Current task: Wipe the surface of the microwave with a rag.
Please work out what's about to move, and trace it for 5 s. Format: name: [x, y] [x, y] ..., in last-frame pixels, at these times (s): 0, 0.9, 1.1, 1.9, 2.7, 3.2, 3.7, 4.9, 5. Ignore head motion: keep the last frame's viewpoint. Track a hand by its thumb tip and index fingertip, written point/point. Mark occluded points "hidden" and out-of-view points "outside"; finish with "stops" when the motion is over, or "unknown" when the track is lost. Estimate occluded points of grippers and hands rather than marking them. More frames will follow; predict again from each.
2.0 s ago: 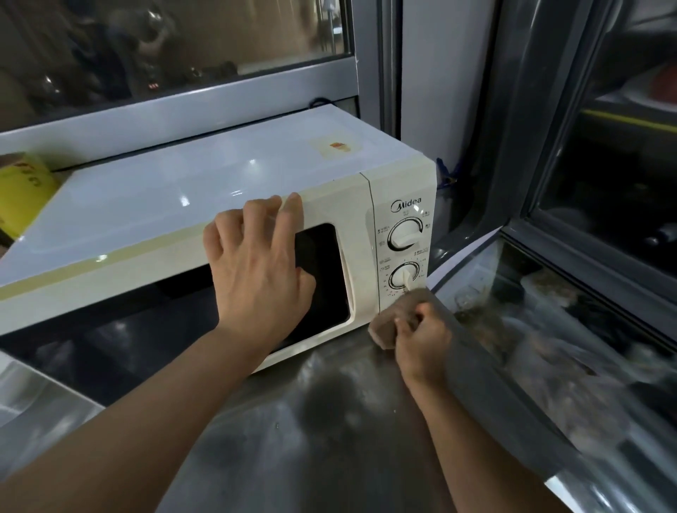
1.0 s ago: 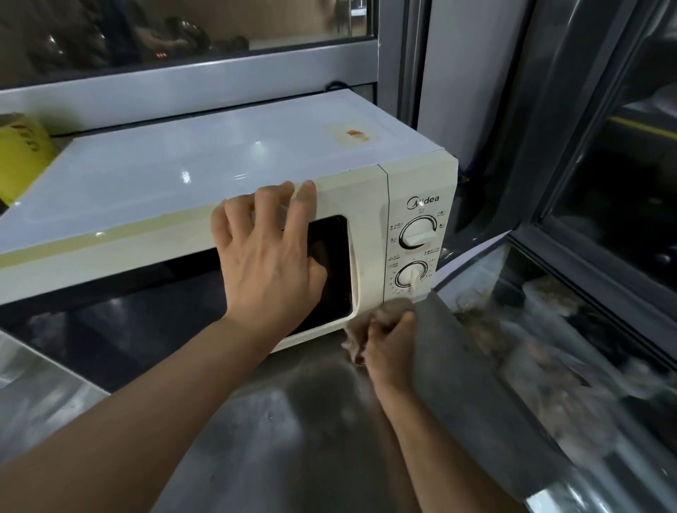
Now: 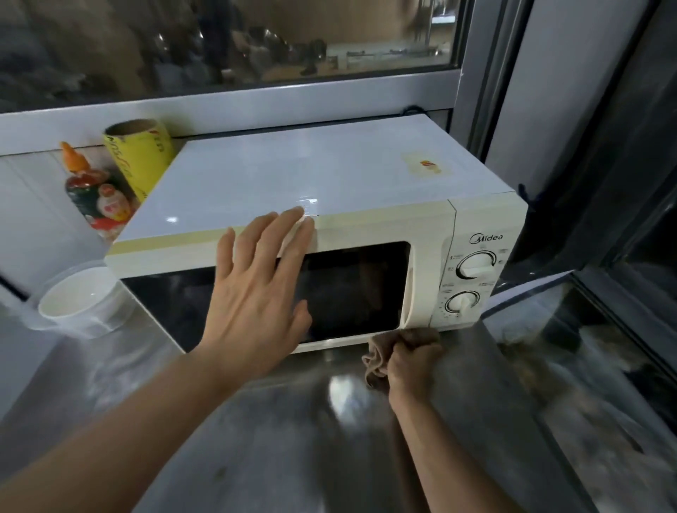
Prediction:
brown rag: [391, 351] [388, 345] [388, 340] [415, 245] [318, 263] [306, 266] [121, 281] [151, 314] [163, 311]
left hand: [300, 303]/[301, 220] [241, 300]/[249, 234] [242, 300]/[251, 236] [232, 298]/[247, 233] [179, 296]/[193, 239] [133, 317]/[149, 252] [49, 318]/[70, 249] [108, 308]/[126, 241] [110, 309]/[124, 240]
right hand: [399, 347]/[411, 341] [390, 335]/[401, 337] [401, 341]/[410, 337] [412, 261]/[428, 239] [323, 275]/[325, 244] [311, 273]/[328, 229] [143, 292]/[109, 249] [163, 312]/[156, 288] [180, 310]/[168, 283]

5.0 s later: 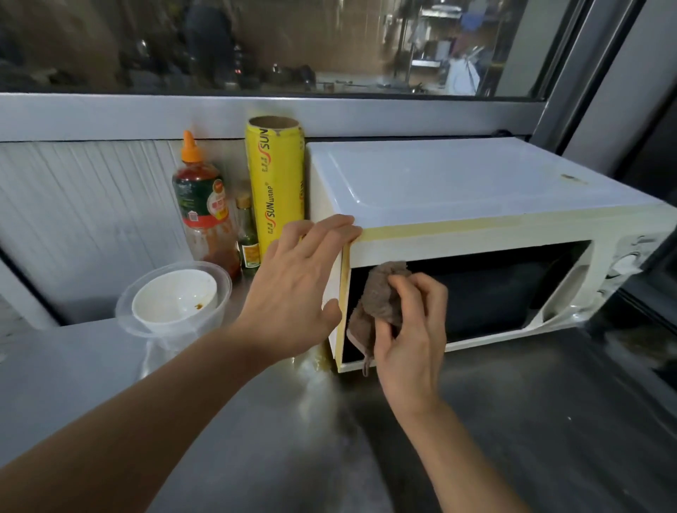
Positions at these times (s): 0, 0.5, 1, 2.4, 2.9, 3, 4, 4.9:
brown rag: [378, 304] [472, 295] [446, 320] [365, 368] [483, 344] [508, 338] [472, 285] [495, 345]
left hand: [333, 301]/[356, 228] [353, 314]/[376, 235] [343, 315]/[374, 231] [358, 316]/[370, 232] [419, 301]/[443, 220] [424, 299]/[444, 220] stops
right hand: [387, 303]/[396, 273] [468, 308]/[488, 278] [453, 331]/[458, 306] [378, 362]/[385, 352] [484, 334]/[501, 329] [508, 330]/[524, 327] [470, 296]/[482, 262] [503, 347]/[516, 329]

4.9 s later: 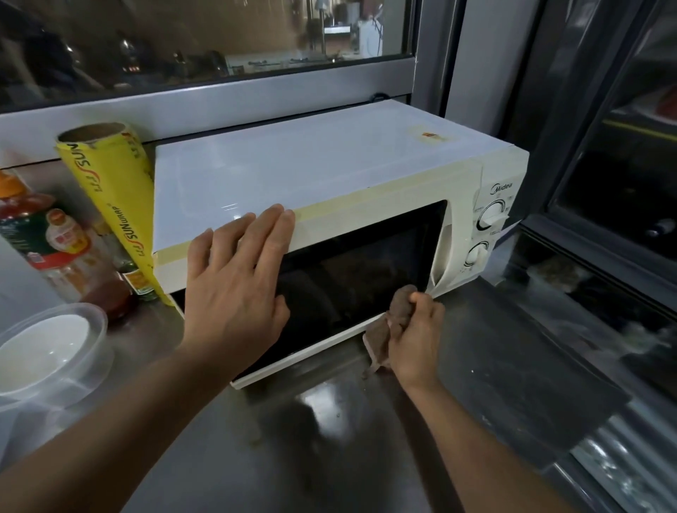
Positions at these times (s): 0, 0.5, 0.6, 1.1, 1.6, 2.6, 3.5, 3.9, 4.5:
brown rag: [392, 319] [433, 310] [432, 311] [426, 311] [405, 318] [226, 399] [278, 476] [279, 394] [201, 461]
left hand: [276, 297]/[278, 215] [298, 287]/[298, 205] [300, 289]/[300, 207] [298, 283]/[298, 206] [298, 287]/[301, 209] [170, 341]/[195, 244] outside/[127, 414] outside/[98, 436] outside/[47, 463]
right hand: [399, 320]/[409, 299] [442, 288]/[458, 289] [444, 292]/[455, 292] [424, 295]/[449, 295] [408, 303]/[426, 297] [244, 392]/[248, 386] [266, 509]/[263, 436] [254, 418]/[260, 371] [219, 468]/[189, 432]

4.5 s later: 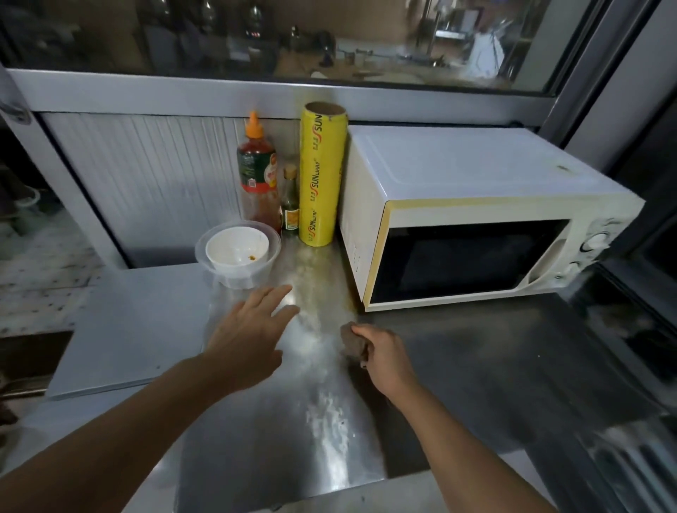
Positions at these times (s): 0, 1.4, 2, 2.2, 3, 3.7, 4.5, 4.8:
brown rag: [354, 342] [331, 200] [328, 197] [339, 211] [375, 221] [363, 173] [361, 157] [360, 154]
left hand: [283, 351]/[299, 303] [270, 184]/[301, 155] [311, 147]/[343, 126] [319, 144]/[352, 127] [324, 169]/[369, 144] [321, 167]/[359, 146] [309, 157]/[365, 138] [313, 157]/[372, 129]
right hand: [366, 349]/[348, 322] [337, 213]/[327, 197] [333, 206]/[331, 193] [328, 243]/[342, 202] [373, 247]/[364, 214] [352, 194]/[356, 168] [348, 178]/[353, 157] [343, 175]/[350, 155]

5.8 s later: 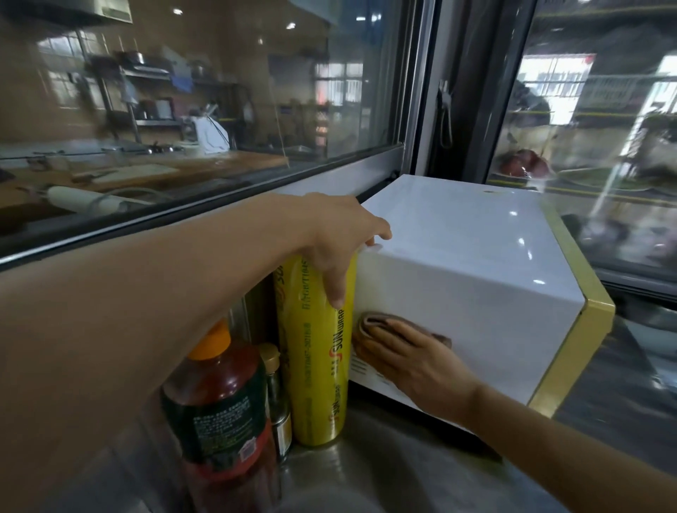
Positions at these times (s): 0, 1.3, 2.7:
brown rag: [386, 329] [544, 329] [431, 392]
left hand: [341, 307]/[393, 232] [365, 333]/[418, 244] [372, 334]/[403, 253]
right hand: [398, 368]/[370, 339] [567, 360]/[518, 325] [451, 427]/[415, 396]

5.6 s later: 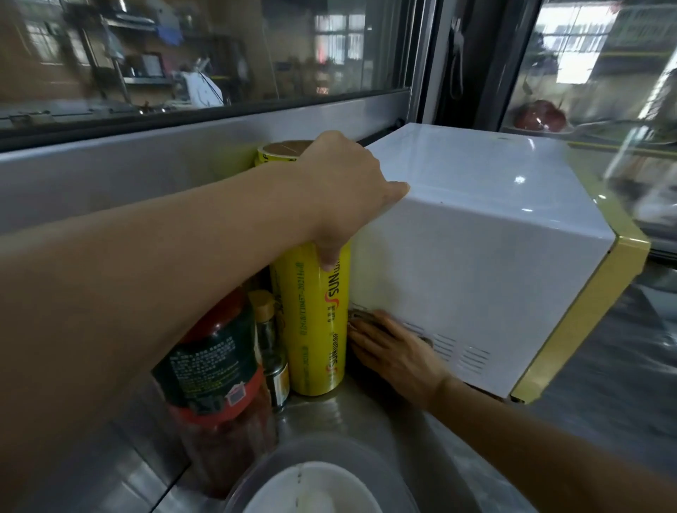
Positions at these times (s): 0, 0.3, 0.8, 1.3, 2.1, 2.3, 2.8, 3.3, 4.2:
brown rag: [372, 324] [451, 365] [405, 342] [518, 389] [594, 299] [576, 312] [537, 407] [537, 445] [407, 419]
left hand: [354, 256]/[389, 187] [370, 260]/[403, 178] [414, 245]/[461, 182] [421, 257]/[467, 181] [472, 280]/[517, 185] [473, 282]/[515, 188] [467, 291]/[511, 191] [442, 394]/[444, 300] [391, 396]/[393, 327]
right hand: [395, 367]/[368, 343] [483, 389]/[437, 368] [422, 382]/[404, 356] [554, 426]/[505, 398] [584, 282]/[642, 284] [573, 296]/[621, 298] [531, 399]/[551, 385] [520, 477]/[521, 418] [426, 436]/[392, 399]

